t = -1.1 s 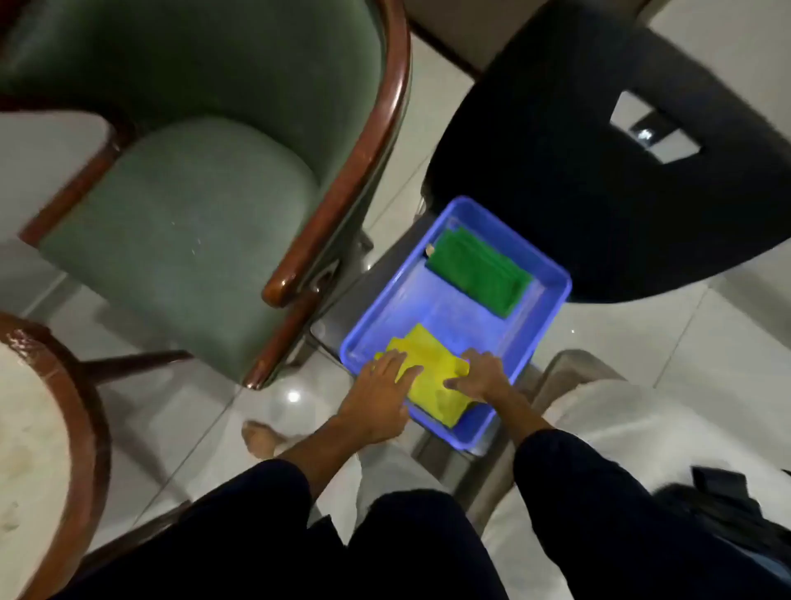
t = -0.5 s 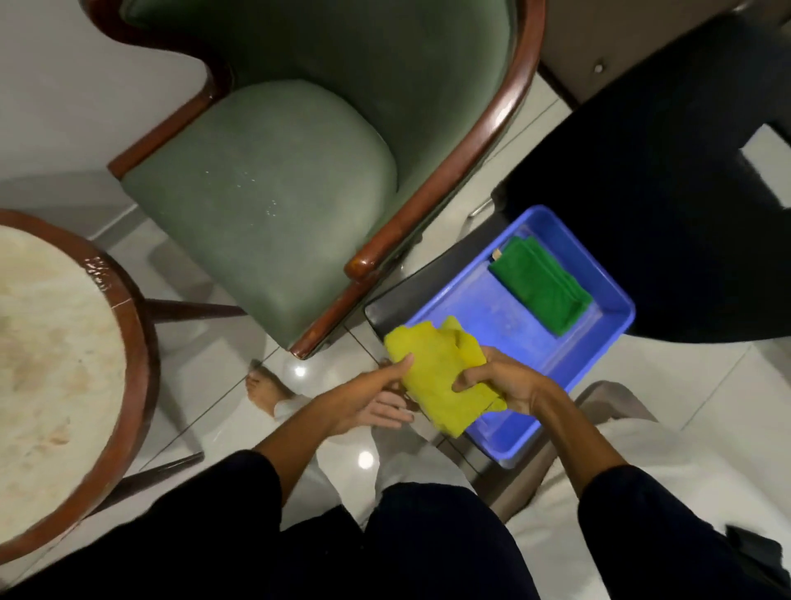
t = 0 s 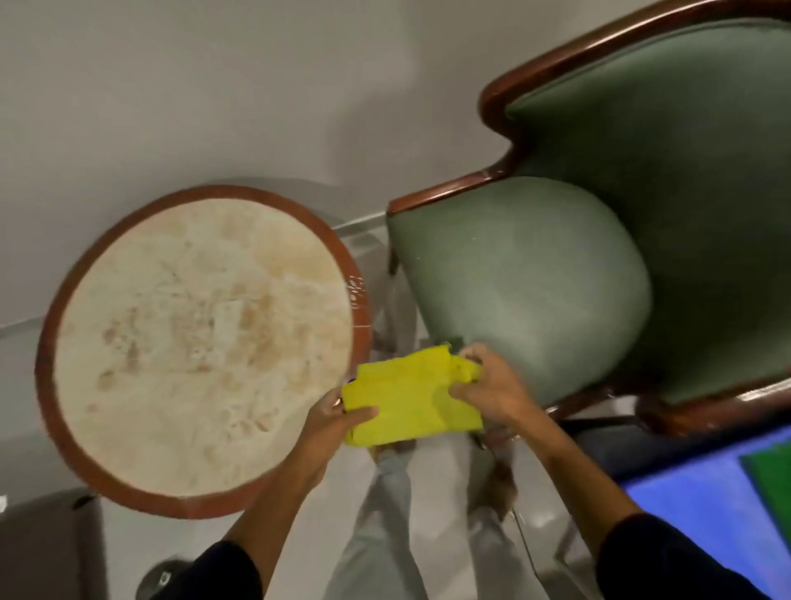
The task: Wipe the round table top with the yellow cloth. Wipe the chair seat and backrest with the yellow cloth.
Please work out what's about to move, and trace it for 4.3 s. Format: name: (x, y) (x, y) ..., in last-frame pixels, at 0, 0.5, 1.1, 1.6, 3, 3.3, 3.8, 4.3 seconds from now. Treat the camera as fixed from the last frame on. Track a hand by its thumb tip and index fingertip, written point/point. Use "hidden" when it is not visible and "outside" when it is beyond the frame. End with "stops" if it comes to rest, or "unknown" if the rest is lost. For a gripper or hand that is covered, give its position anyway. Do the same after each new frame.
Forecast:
yellow cloth: (412, 396) (337, 284) (291, 355) (370, 347) (452, 266) (591, 319) (495, 325) (579, 312)
left hand: (374, 412)/(366, 389) (256, 321)/(232, 301) (236, 313)/(231, 302) (356, 333)/(338, 326) (392, 268)/(380, 257) (375, 264)/(362, 253) (430, 287)/(424, 269) (560, 310)/(543, 302)
right hand: (442, 381)/(445, 355) (323, 282)/(366, 268) (289, 379)/(275, 347) (401, 344)/(424, 337) (433, 303)/(430, 272) (559, 307)/(586, 293) (509, 341)/(539, 326) (615, 334)/(633, 317)

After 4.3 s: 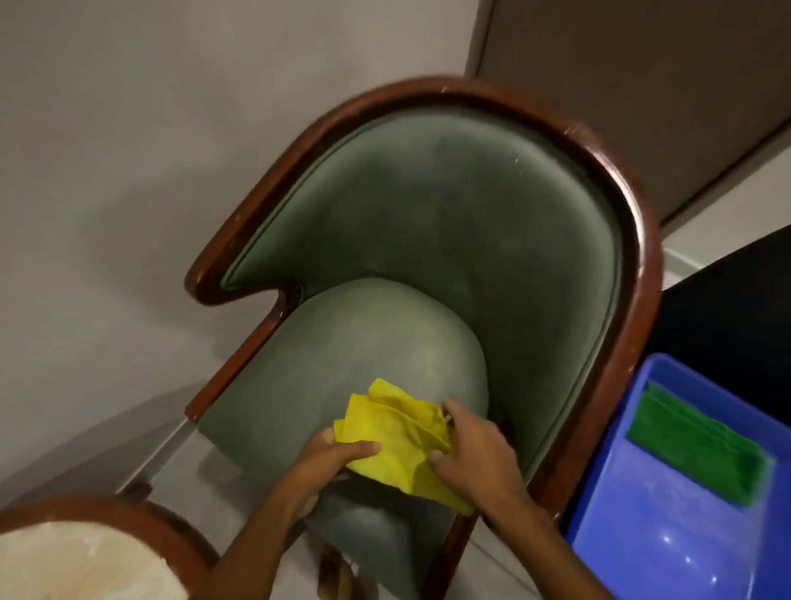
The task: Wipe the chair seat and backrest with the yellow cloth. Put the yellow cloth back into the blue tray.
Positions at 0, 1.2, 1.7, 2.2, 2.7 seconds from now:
yellow cloth: (398, 443) (459, 122) (524, 186) (578, 407) outside
left hand: (382, 448)/(372, 437) (349, 207)/(291, 141) (340, 215)/(283, 136) (618, 415)/(583, 435) outside/(749, 588)
right hand: (432, 457)/(436, 427) (430, 137)/(431, 90) (523, 218)/(532, 163) (598, 365)/(580, 344) outside

